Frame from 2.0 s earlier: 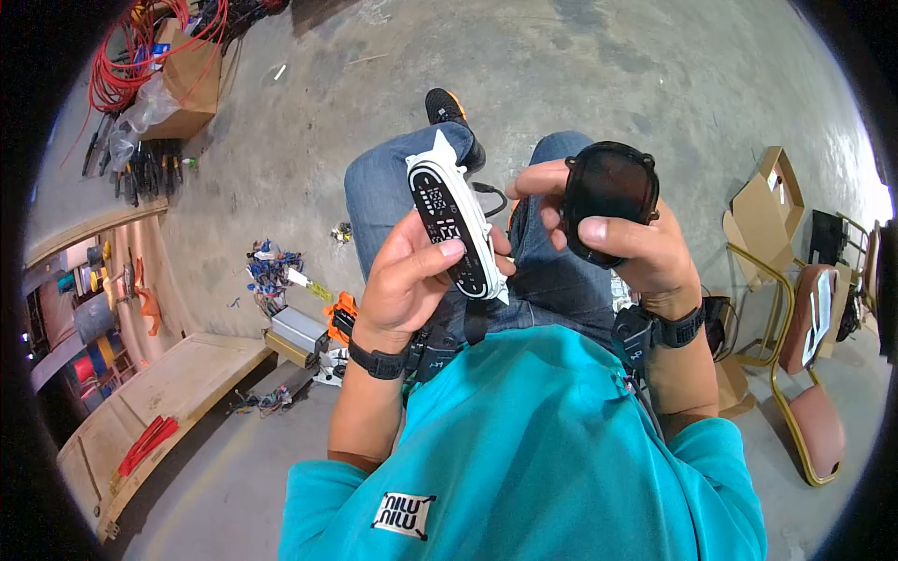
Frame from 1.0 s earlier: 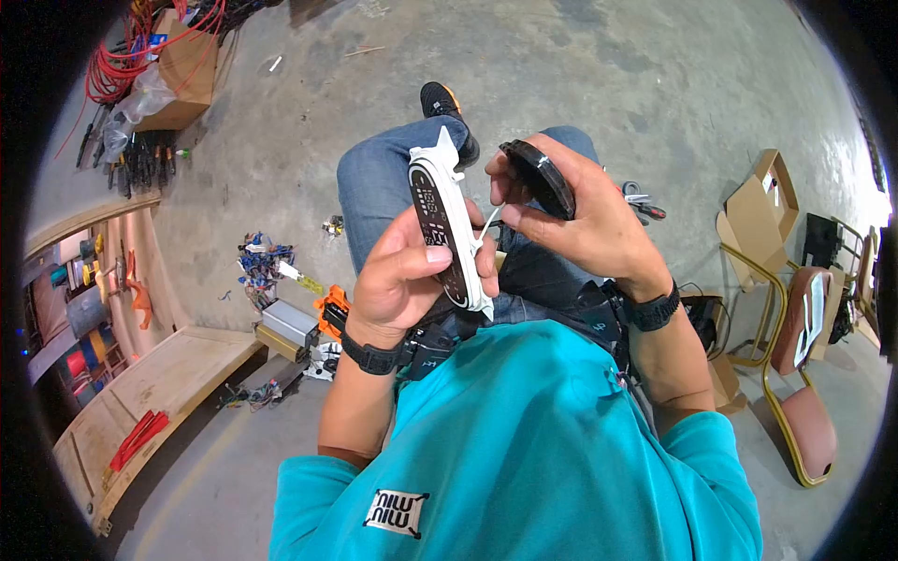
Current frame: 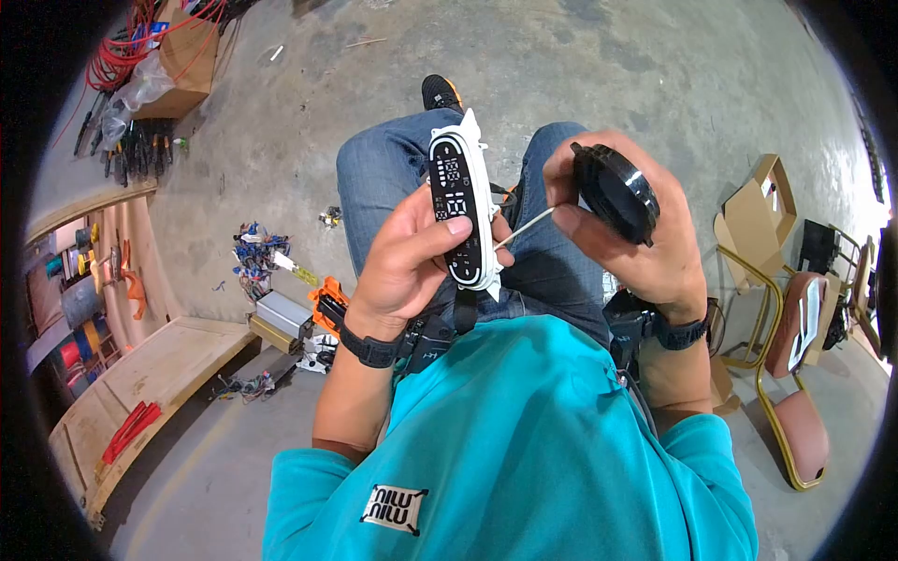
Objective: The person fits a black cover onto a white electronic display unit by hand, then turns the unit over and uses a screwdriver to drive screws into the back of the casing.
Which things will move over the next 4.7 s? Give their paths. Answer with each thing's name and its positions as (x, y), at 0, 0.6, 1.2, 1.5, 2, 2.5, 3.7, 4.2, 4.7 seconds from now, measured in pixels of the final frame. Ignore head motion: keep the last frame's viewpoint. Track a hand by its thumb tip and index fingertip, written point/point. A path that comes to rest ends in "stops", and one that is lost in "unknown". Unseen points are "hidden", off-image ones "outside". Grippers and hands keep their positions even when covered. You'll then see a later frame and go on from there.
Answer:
white electronic display unit: (463, 206) (467, 202) (473, 203) (478, 201) (452, 189) (457, 188) (458, 185) stops
black oval cover: (616, 192) (593, 172) (576, 163) (561, 162) (603, 209) (593, 171) (535, 220) (544, 232) (534, 251)
thin white rubber seal: (521, 230) (518, 215) (513, 214) (512, 207) (513, 218) hidden hidden hidden hidden
left hand: (464, 221)/(488, 187) (496, 242)/(490, 189) (505, 243)/(495, 182) (509, 247)/(500, 184) (476, 226)/(471, 168) (487, 224)/(480, 170) (488, 221)/(470, 163) stops
right hand: (558, 211)/(557, 167) (548, 191)/(541, 146) (529, 184)/(527, 139) (529, 179)/(519, 136) (550, 228)/(545, 182) (552, 174)/(564, 133) (521, 244)/(520, 189) (545, 244)/(539, 187) (529, 260)/(520, 204)

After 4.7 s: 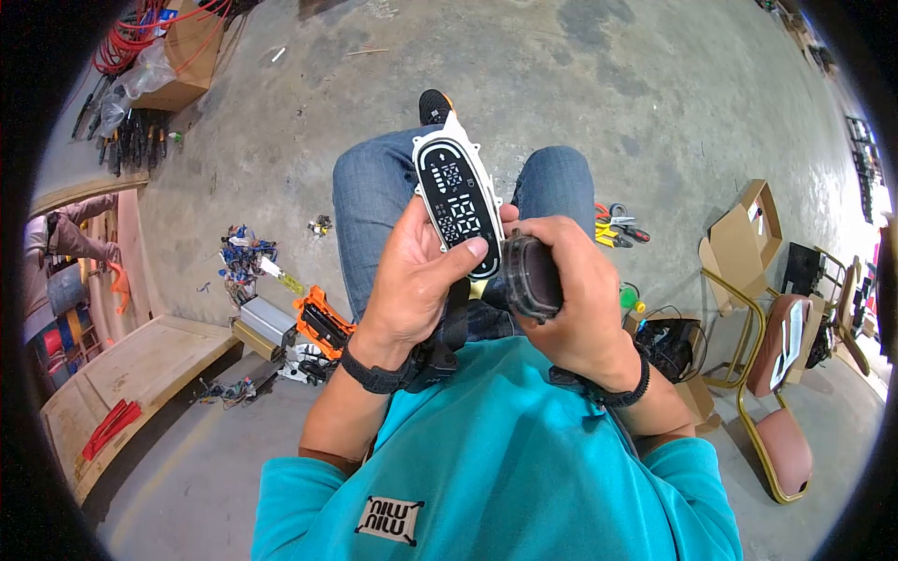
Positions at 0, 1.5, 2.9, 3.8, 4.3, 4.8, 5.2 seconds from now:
white electronic display unit: (457, 202) (468, 218) (476, 232) (477, 233) (470, 226) (477, 231) (482, 236)
black oval cover: (532, 276) (545, 188) (546, 190) (551, 192) (604, 217) (603, 209) (595, 210)
thin white rubber seal: hidden (500, 221) (506, 229) (510, 227) (522, 240) (523, 250) (521, 252)
left hand: (488, 240)/(478, 184) (505, 248)/(498, 201) (507, 270)/(504, 215) (512, 272)/(508, 213) (499, 252)/(493, 215) (500, 263)/(498, 215) (517, 275)/(507, 220)
right hand: (525, 284)/(522, 230) (515, 208)/(508, 188) (515, 219)/(507, 192) (519, 218)/(510, 193) (554, 242)/(556, 214) (550, 229)/(550, 193) (540, 235)/(539, 189)

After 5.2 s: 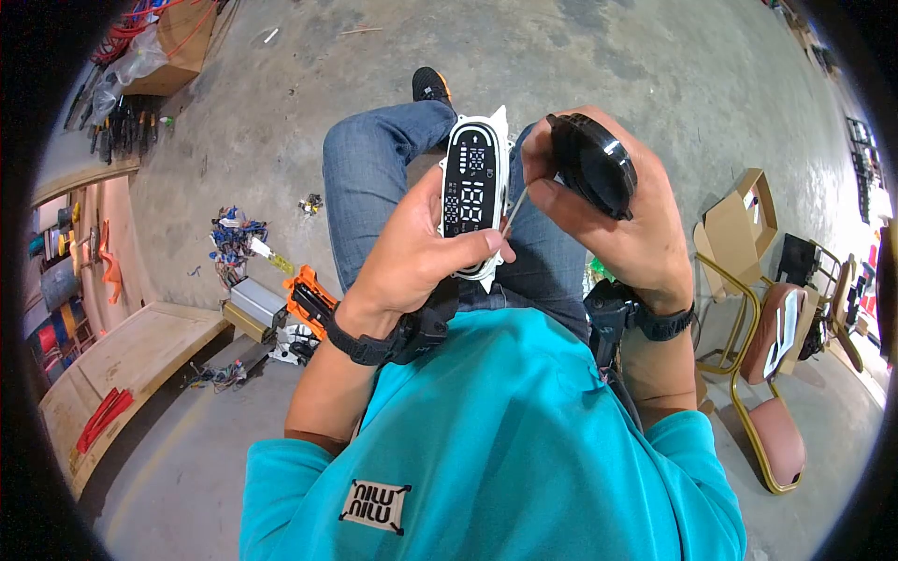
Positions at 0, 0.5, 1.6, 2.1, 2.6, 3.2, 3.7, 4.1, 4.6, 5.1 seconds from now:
white electronic display unit: (474, 196) (483, 197) (486, 193) (488, 196) (491, 197) (477, 187) (453, 148) (446, 114) (451, 96) (448, 96)
black oval cover: (592, 165) (584, 150) (569, 156) (569, 152) (565, 153) (580, 181) (507, 159) (479, 155) (470, 146) (462, 161)
thin white rubber seal: (515, 210) (517, 206) (520, 193) hidden hidden hidden hidden hidden hidden hidden
left hand: (510, 235)/(500, 181) (514, 237)/(508, 179) (521, 232)/(504, 187) (519, 235)/(504, 189) (523, 235)/(508, 178) (500, 199)/(494, 163) (408, 153)/(489, 141) (390, 150)/(487, 140) (399, 148)/(490, 131) (453, 166)/(477, 145)
right hand: (535, 191)/(534, 143) (535, 175)/(535, 129) (543, 170)/(546, 125) (531, 170)/(535, 136) (533, 183)/(539, 139) (582, 137)/(546, 138) (471, 192)/(531, 115) (463, 167)/(506, 110) (453, 156)/(501, 111) (492, 146)/(504, 114)

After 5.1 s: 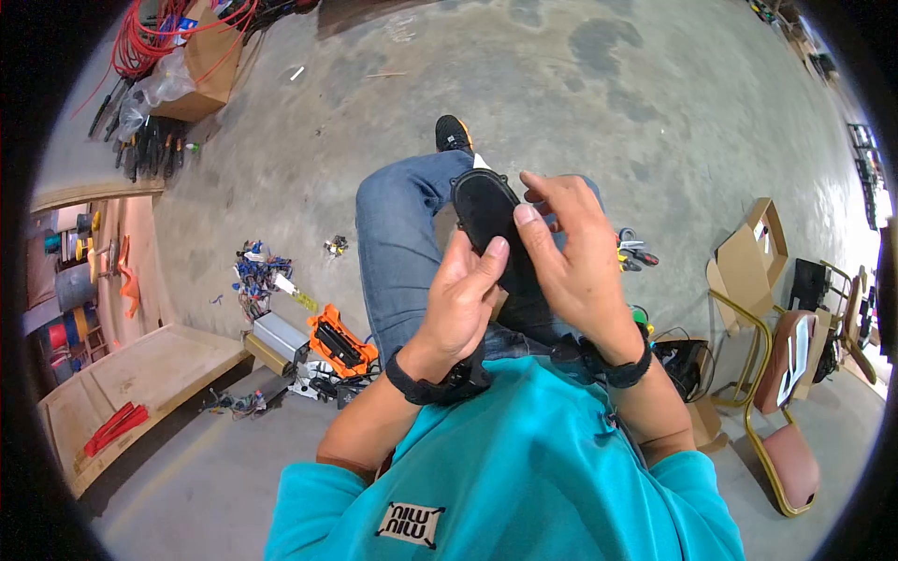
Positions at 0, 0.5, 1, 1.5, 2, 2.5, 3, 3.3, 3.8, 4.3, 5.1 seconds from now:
white electronic display unit: (481, 165) (495, 228) (504, 222) (500, 224) (488, 222) (482, 213) (455, 165) (469, 122) (495, 105) (477, 108) (509, 137)
black oval cover: (494, 227) (487, 236) (494, 231) (492, 234) (481, 234) (472, 221) (448, 168) (464, 123) (494, 107) (475, 109) (506, 141)
left hand: (486, 232)/(506, 210) (474, 233)/(502, 227) (482, 232)/(505, 217) (487, 234)/(492, 195) (479, 224)/(493, 197) (476, 219)/(485, 193) (442, 157)/(452, 151) (463, 113)/(469, 116) (504, 102)/(502, 116) (488, 102)/(487, 117) (529, 144)/(527, 135)
right hand: (521, 215)/(531, 184) (558, 240)/(549, 229) (518, 294)/(529, 269) (523, 286)/(534, 275) (503, 290)/(514, 278) (495, 275)/(506, 264) (580, 200)/(578, 201) (601, 223)/(599, 228) (551, 177)/(553, 179) (547, 170)/(548, 172) (545, 125)/(552, 127)

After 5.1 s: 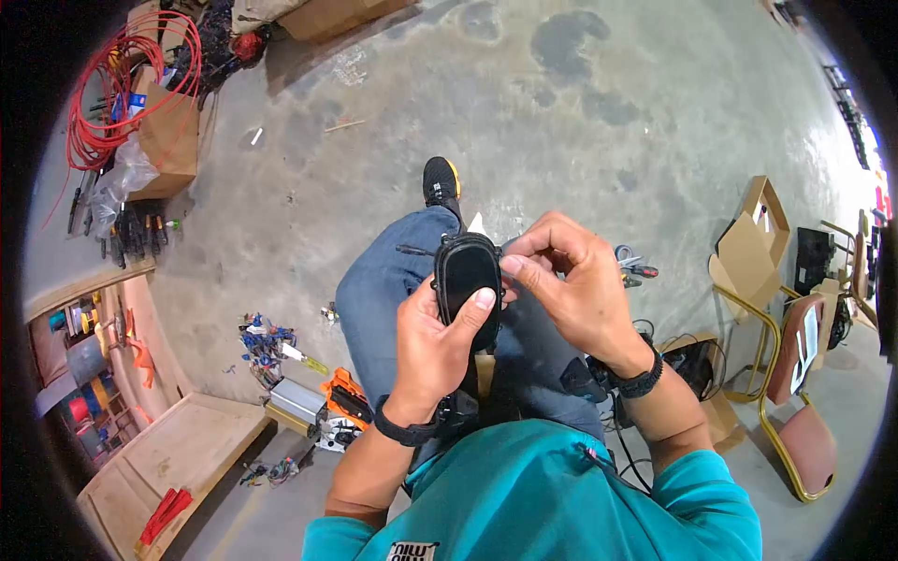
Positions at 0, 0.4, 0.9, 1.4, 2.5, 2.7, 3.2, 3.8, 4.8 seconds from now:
white electronic display unit: (470, 280) (481, 343) (485, 389) (488, 378) (459, 234) (461, 232) (459, 224) (440, 324) (368, 397)
black oval cover: (467, 288) (478, 352) (483, 398) (486, 389) (458, 239) (461, 237) (462, 228) (441, 334) (370, 401)
black and red screwdriver: hidden hidden hidden hidden (549, 332) (555, 328) (576, 317) (638, 282) (451, 535)
small screw: (501, 258) (513, 323) (516, 365) (514, 340) hidden hidden hidden hidden (374, 366)
left hand: (492, 291)/(491, 268) (504, 364)/(499, 333) (508, 408)/(507, 369) (504, 386)/(514, 358) (457, 238)/(450, 223) (461, 236)/(454, 223) (469, 234)/(468, 228) (450, 320)/(447, 286) (379, 399)/(371, 362)
right hand: (509, 263)/(518, 262) (519, 331)/(529, 331) (522, 378)/(517, 366) (538, 341)/(512, 331) (564, 313)/(574, 310) (549, 328)/(550, 334) (542, 334)/(547, 334) (652, 296)/(647, 283) (531, 529)/(519, 545)

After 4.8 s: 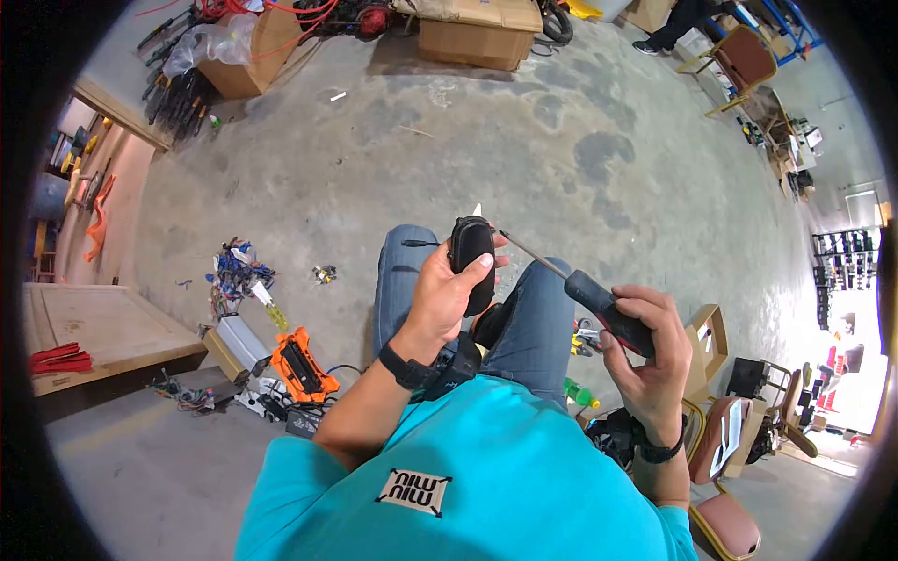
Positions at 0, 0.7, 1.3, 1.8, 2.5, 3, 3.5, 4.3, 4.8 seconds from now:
white electronic display unit: (473, 258) (481, 255) (481, 251) (474, 241) (467, 227) (464, 227) (468, 230) (470, 237) (457, 238)
black oval cover: (471, 262) (479, 259) (480, 255) (473, 246) (467, 231) (463, 231) (467, 235) (470, 240) (456, 242)
black and red screwdriver: (586, 290) (587, 287) (594, 283) (591, 271) (577, 269) (570, 269) (567, 278) (566, 271) (576, 273)
small screw: (500, 231) (503, 227) (504, 231) (495, 224) hidden hidden hidden hidden (476, 227)
right hand: (608, 334)/(624, 304) (607, 331)/(623, 303) (610, 332)/(653, 289) (606, 312)/(652, 268) (594, 302)/(635, 266) (596, 289)/(636, 251) (590, 302)/(621, 262) (601, 288)/(627, 259) (599, 301)/(632, 265)

